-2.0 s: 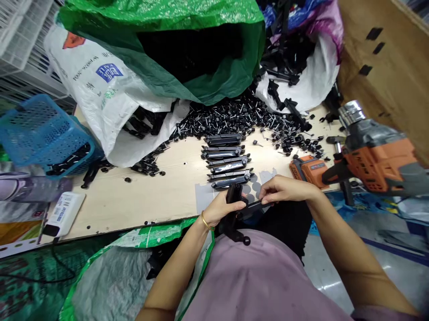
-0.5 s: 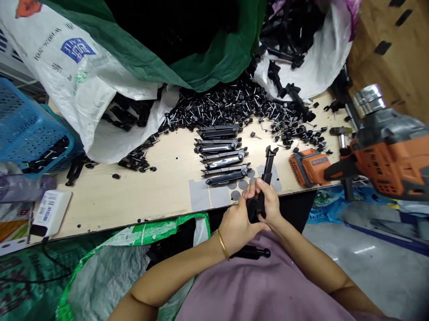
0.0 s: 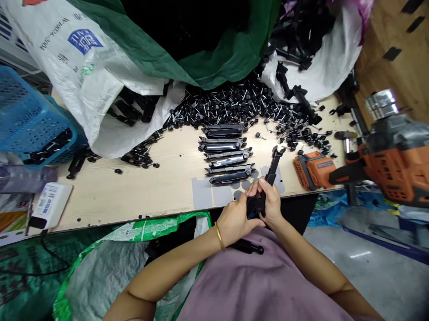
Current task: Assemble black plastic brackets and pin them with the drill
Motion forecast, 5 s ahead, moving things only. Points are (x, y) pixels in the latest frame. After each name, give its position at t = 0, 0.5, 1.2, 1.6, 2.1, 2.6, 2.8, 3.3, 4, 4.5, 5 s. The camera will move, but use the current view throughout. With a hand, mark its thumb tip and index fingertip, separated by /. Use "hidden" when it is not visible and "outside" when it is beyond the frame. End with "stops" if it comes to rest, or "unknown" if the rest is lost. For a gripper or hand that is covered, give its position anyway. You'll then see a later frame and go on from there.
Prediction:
black hinged plastic bracket: (257, 204) (171, 181) (173, 180) (173, 180) (167, 185) (169, 182) (171, 180) (174, 186) (175, 186) (175, 186) (170, 188)
small metal pin: hidden hidden (149, 155) (153, 175) (155, 175) (152, 180) (147, 179) (146, 210) (152, 214) (154, 211) (148, 210)
left hand: (266, 224)/(253, 197) (175, 188)/(172, 179) (152, 162)/(152, 158) (155, 178)/(155, 173) (154, 184)/(153, 174) (153, 183)/(154, 177) (147, 182)/(148, 177) (143, 214)/(147, 209) (150, 218)/(156, 212) (154, 215)/(159, 207) (148, 212)/(149, 207)
right hand: (260, 179)/(258, 192) (213, 148)/(214, 149) (203, 116)/(206, 113) (167, 164)/(171, 167) (163, 174)/(163, 177) (166, 172)/(164, 175) (167, 171)/(165, 173) (174, 178)/(173, 179) (180, 182)/(170, 176) (180, 183)/(170, 176) (179, 185)/(164, 179)

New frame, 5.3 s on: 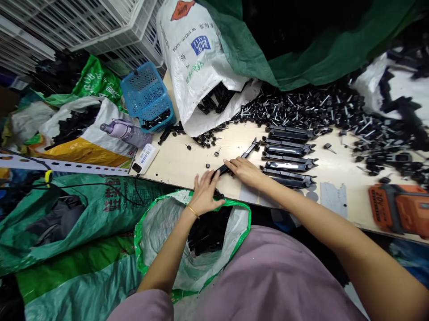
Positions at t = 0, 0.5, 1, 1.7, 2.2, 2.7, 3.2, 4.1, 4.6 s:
black hinged plastic bracket: (224, 169) (226, 169) (264, 200) (308, 226) (315, 196) (320, 193) (320, 189) (305, 200) (279, 201)
left hand: (225, 200)/(221, 173) (225, 175)/(222, 165) (266, 215)/(263, 197) (310, 218)/(314, 221) (285, 185)/(294, 189) (287, 198)/(291, 189) (279, 189)/(279, 193) (290, 215)/(311, 190) (266, 198)/(275, 185)
right hand: (234, 170)/(224, 161) (231, 172)/(224, 162) (274, 165)/(266, 173) unknown

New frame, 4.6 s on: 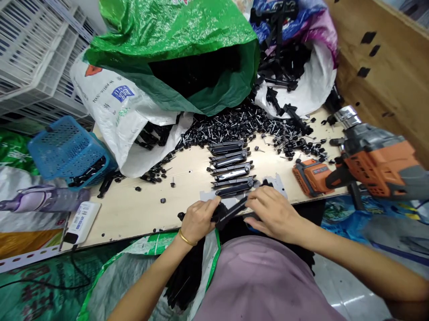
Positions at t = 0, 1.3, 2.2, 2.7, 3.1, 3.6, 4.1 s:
black hinged plastic bracket: (230, 211) (249, 266) (237, 206) stops
orange cordless drill: (365, 165) (365, 165) (340, 157) (216, 138) (205, 133) (213, 139) (217, 152)
left hand: (217, 214)/(220, 199) (262, 289)/(247, 241) (250, 166)/(239, 151) (248, 154)/(241, 148) (250, 153)/(240, 149) (249, 154)/(243, 150) (250, 159)/(247, 159)
right hand: (248, 216)/(249, 210) (231, 221)/(213, 218) (322, 165)/(322, 171) (223, 151)/(225, 150) (217, 148)/(218, 145) (224, 153)/(225, 152) (226, 169)/(227, 166)

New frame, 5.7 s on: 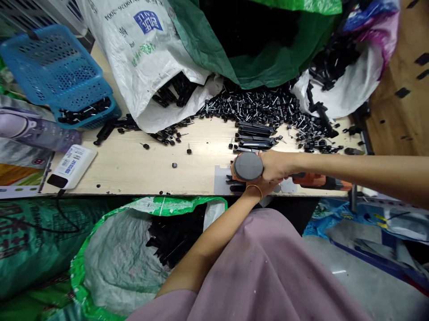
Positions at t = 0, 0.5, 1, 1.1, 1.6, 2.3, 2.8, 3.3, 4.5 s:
orange cordless drill: (268, 172) (269, 187) (268, 186) (288, 176) (314, 123) (323, 134) (318, 136) (315, 151) (330, 188)
right hand: (271, 180)/(269, 178) (267, 204)/(265, 199) (271, 199)/(264, 191) (282, 189)/(277, 184) (297, 133)/(296, 131) (306, 145)/(301, 141) (307, 149)/(302, 146) (306, 163)/(303, 161) (314, 199)/(307, 195)

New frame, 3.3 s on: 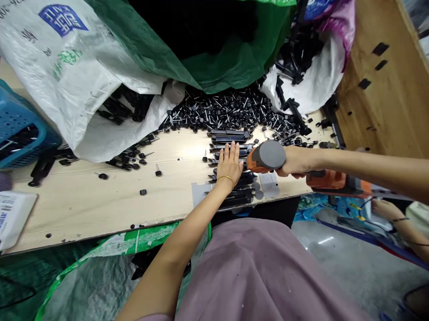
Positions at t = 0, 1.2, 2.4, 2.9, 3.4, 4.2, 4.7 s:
black hinged plastic bracket: (236, 202) hidden (223, 204) (222, 206) (232, 201) (235, 190) hidden
orange cordless drill: (288, 163) (306, 201) (341, 161) (350, 167) (341, 166) stops
bunch of assembled black brackets: (236, 171) (236, 171) (236, 171) (236, 171) (236, 171) (240, 170) (251, 178)
left hand: (241, 161)/(239, 144) (240, 188)/(237, 169) (253, 201)/(249, 200) (254, 206)/(254, 201) (222, 197)/(239, 213) (227, 187)/(236, 191) (231, 176)/(230, 177)
right hand: (281, 177)/(278, 174) (293, 215)/(286, 209) (316, 175)/(315, 157) (326, 171)/(317, 171) (315, 194)/(321, 189) (239, 158)/(237, 148) (259, 169)/(253, 165)

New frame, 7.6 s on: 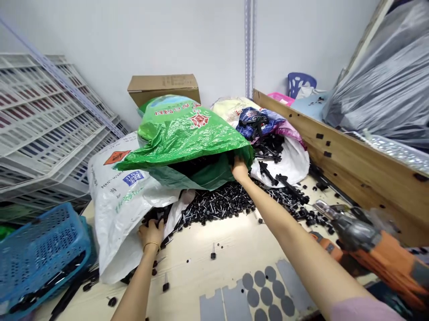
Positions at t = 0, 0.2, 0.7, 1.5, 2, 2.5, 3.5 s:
short black plastic bracket piece: hidden (150, 222) (214, 275) (241, 269) (254, 273) (255, 276) (253, 272)
long black plastic bracket arm: hidden (242, 161) (272, 241) (271, 278) (266, 273) (267, 278) (268, 281)
right hand: (233, 164)/(236, 158) (239, 170)/(239, 169) (282, 255)/(284, 257) (280, 287)/(277, 270) (270, 291)/(265, 262) (271, 292)/(261, 261) (271, 294)/(260, 260)

